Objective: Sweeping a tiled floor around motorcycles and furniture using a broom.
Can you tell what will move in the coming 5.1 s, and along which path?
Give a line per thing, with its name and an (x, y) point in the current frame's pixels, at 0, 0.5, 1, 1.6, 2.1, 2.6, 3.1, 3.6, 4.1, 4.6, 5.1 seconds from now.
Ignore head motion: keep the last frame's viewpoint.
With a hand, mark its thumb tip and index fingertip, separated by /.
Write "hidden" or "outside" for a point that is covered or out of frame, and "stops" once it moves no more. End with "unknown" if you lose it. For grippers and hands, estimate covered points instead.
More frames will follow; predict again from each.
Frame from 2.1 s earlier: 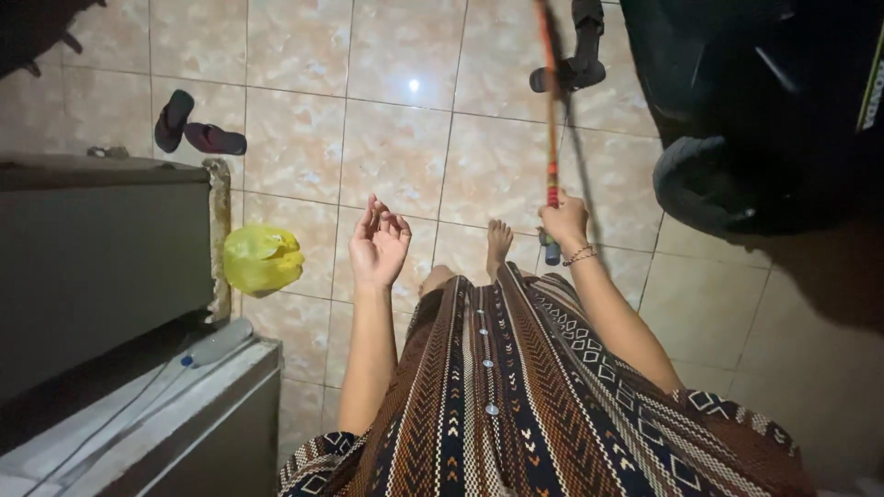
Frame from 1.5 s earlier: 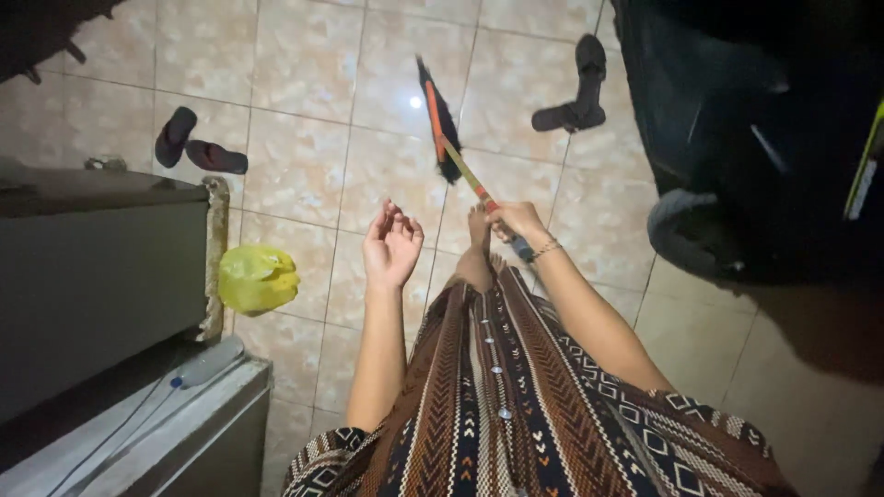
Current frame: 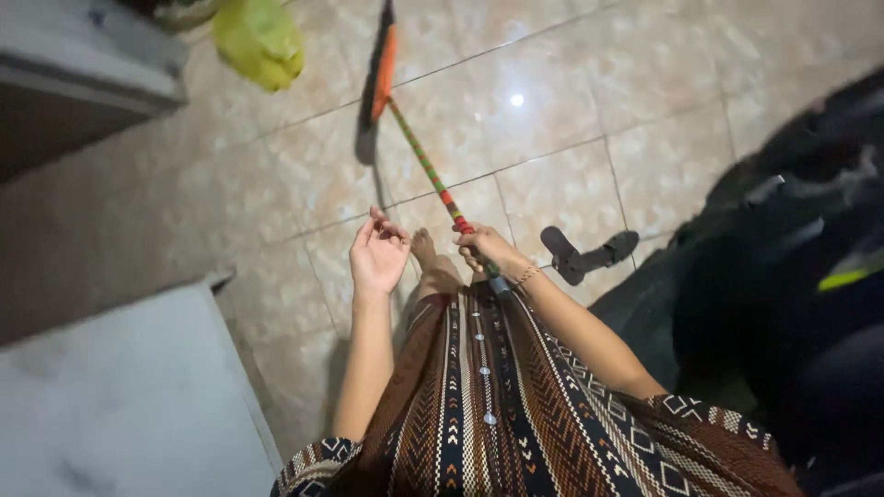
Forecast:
broom with orange head and striped handle: (412, 138) (408, 210) (488, 131) (457, 222) (519, 135) (245, 179) (238, 143) (432, 70) outside outside outside
left hand: (369, 218)/(372, 208) (319, 258)/(318, 247) (331, 259)/(331, 249) (336, 246)/(336, 235) (333, 246)/(333, 236) (251, 238)/(250, 230) (180, 195)/(180, 185) (180, 162)/(181, 151) (169, 130)/(168, 120) (197, 61)/(198, 51) outside
right hand: (458, 239)/(453, 230) (458, 227)/(456, 235) (490, 216)/(494, 211) (523, 258)/(522, 261) (528, 226)/(529, 222) (331, 225)/(333, 219) (290, 174)/(296, 180) (424, 119)/(424, 123) (303, 53)/(304, 53) (386, 8)/(386, 16) outside

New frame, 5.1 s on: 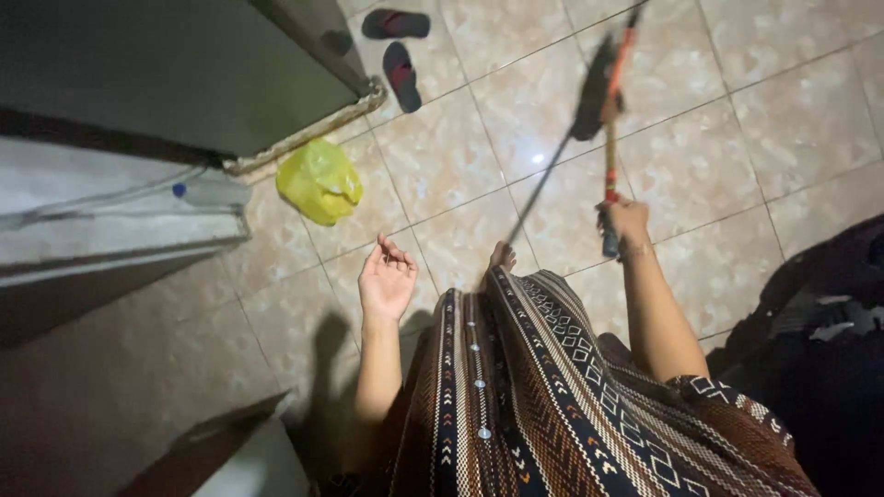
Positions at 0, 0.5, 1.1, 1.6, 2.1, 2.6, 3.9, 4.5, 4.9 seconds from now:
broom with orange head and striped handle: (610, 135) (472, 216) (608, 161) (465, 204) (554, 207) (544, 148) (603, 119) (424, 151) (479, 143)
left hand: (378, 245)/(381, 236) (429, 184)/(435, 174) (432, 176)/(438, 166) (435, 164)/(436, 153) (414, 186)/(413, 174) (432, 198)/(431, 184) (432, 206)/(426, 195) (425, 181)/(424, 170) (392, 128)/(390, 119)
right hand: (600, 205)/(598, 206) (541, 267)/(535, 271) (585, 220)/(583, 221) (521, 243)/(513, 240) (578, 250)/(574, 253) (542, 229)/(543, 227) (606, 194)/(598, 200) (503, 206)/(496, 204) (546, 173)/(543, 181)

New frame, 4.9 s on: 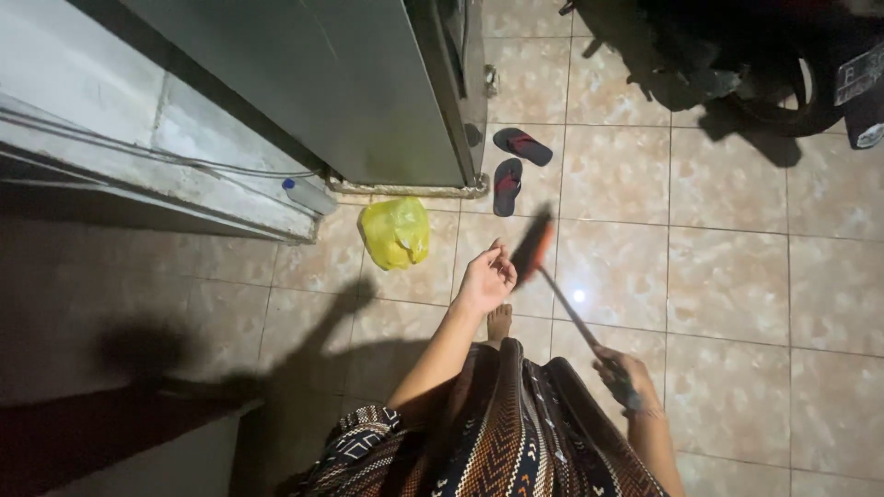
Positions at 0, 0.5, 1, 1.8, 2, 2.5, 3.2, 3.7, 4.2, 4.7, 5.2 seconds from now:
broom with orange head and striped handle: (555, 290) (657, 255) (553, 159) (717, 161) (655, 92) (658, 50) (774, 120) (733, 217) (741, 366) (565, 387) (750, 310)
left hand: (496, 249)/(498, 241) (505, 217)/(508, 209) (520, 180)/(522, 174) (610, 119)/(612, 115) (615, 104)/(615, 101) (609, 14)/(611, 11) (703, 14)/(707, 15) (731, 48)/(736, 49) (750, 133)/(757, 136) (741, 184)/(746, 188) (727, 208)/(732, 213)
right hand: (602, 347)/(596, 352) (630, 317)/(631, 321) (578, 231)/(569, 234) (690, 228)/(687, 231) (662, 168)/(653, 172) (663, 103)/(659, 109) (726, 191)/(720, 189) (697, 244)/(688, 242) (637, 330)/(641, 339) (561, 363)/(554, 365) (680, 311)/(673, 309)

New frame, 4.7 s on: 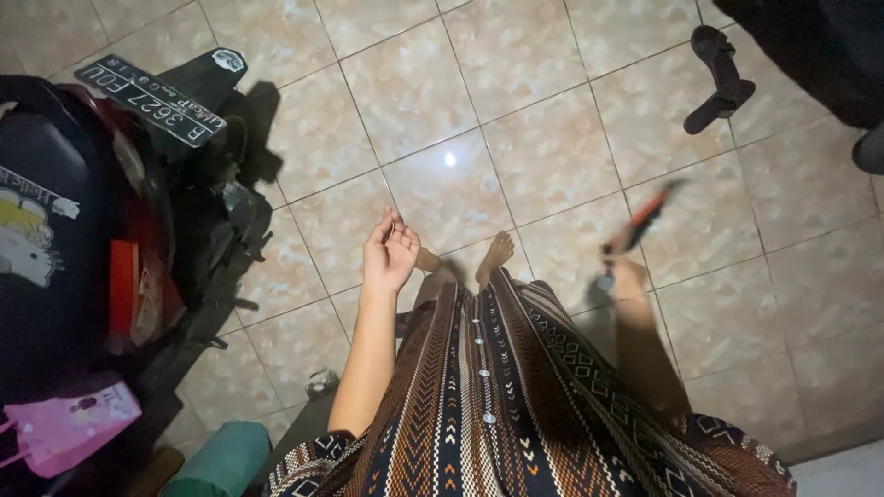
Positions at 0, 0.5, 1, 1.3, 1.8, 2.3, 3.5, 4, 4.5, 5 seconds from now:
broom with orange head and striped handle: (624, 239) (490, 131) (739, 172) (737, 156) (535, 39) (720, 66) outside outside outside outside
left hand: (388, 216)/(386, 204) (413, 213)/(413, 202) (474, 178)/(474, 165) (488, 139)/(488, 128) (481, 83)/(479, 76) (486, 39)/(484, 33) outside (501, 9)/(495, 8) (539, 117)/(531, 115) (610, 74)/(596, 74)
right hand: (602, 250)/(606, 256) (519, 193)/(517, 195) (662, 254)/(659, 242) (628, 204)/(624, 201) (572, 112)/(575, 119) (676, 156)/(675, 154) outside outside outside outside

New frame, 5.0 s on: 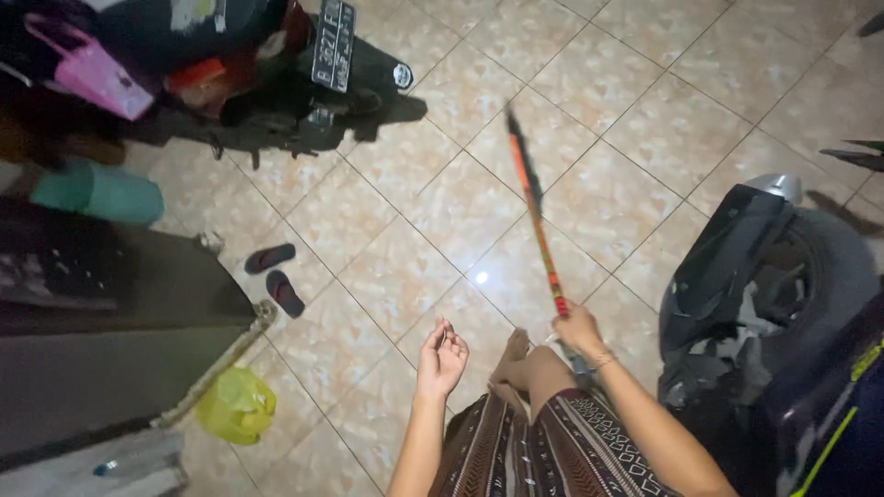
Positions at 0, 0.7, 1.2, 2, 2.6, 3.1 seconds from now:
broom with orange head and striped handle: (539, 232) (518, 305) (590, 164) (447, 276) (562, 182) (535, 251)
left hand: (439, 326)/(438, 317) (455, 283)/(451, 278) (474, 315)/(468, 311) (419, 272)/(414, 265) (443, 272)/(437, 266) (467, 294)/(460, 286)
right hand: (555, 318)/(556, 315) (581, 314)/(580, 320) (611, 220)/(612, 222) (487, 279)/(491, 284) (597, 239)/(598, 240) (589, 265)/(584, 266)

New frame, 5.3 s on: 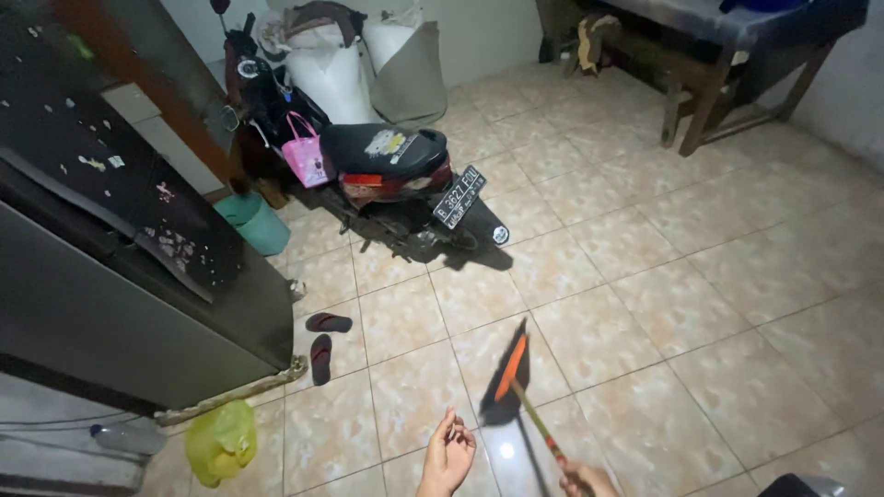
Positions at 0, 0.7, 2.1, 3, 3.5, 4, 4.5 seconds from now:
broom with orange head and striped handle: (529, 409) (550, 402) (551, 422) (527, 475) (626, 413) (557, 475) (688, 427)
left hand: (450, 413)/(449, 407) (455, 416)/(452, 406) (461, 419)/(459, 411) (465, 428)/(467, 432) (451, 456)/(454, 456) (490, 434)/(493, 434) (499, 443)/(502, 441)
right hand: (559, 458)/(561, 466) (572, 463)/(576, 465) (577, 486)/(580, 490) outside (621, 473)/(624, 476) outside (687, 480)/(693, 488)

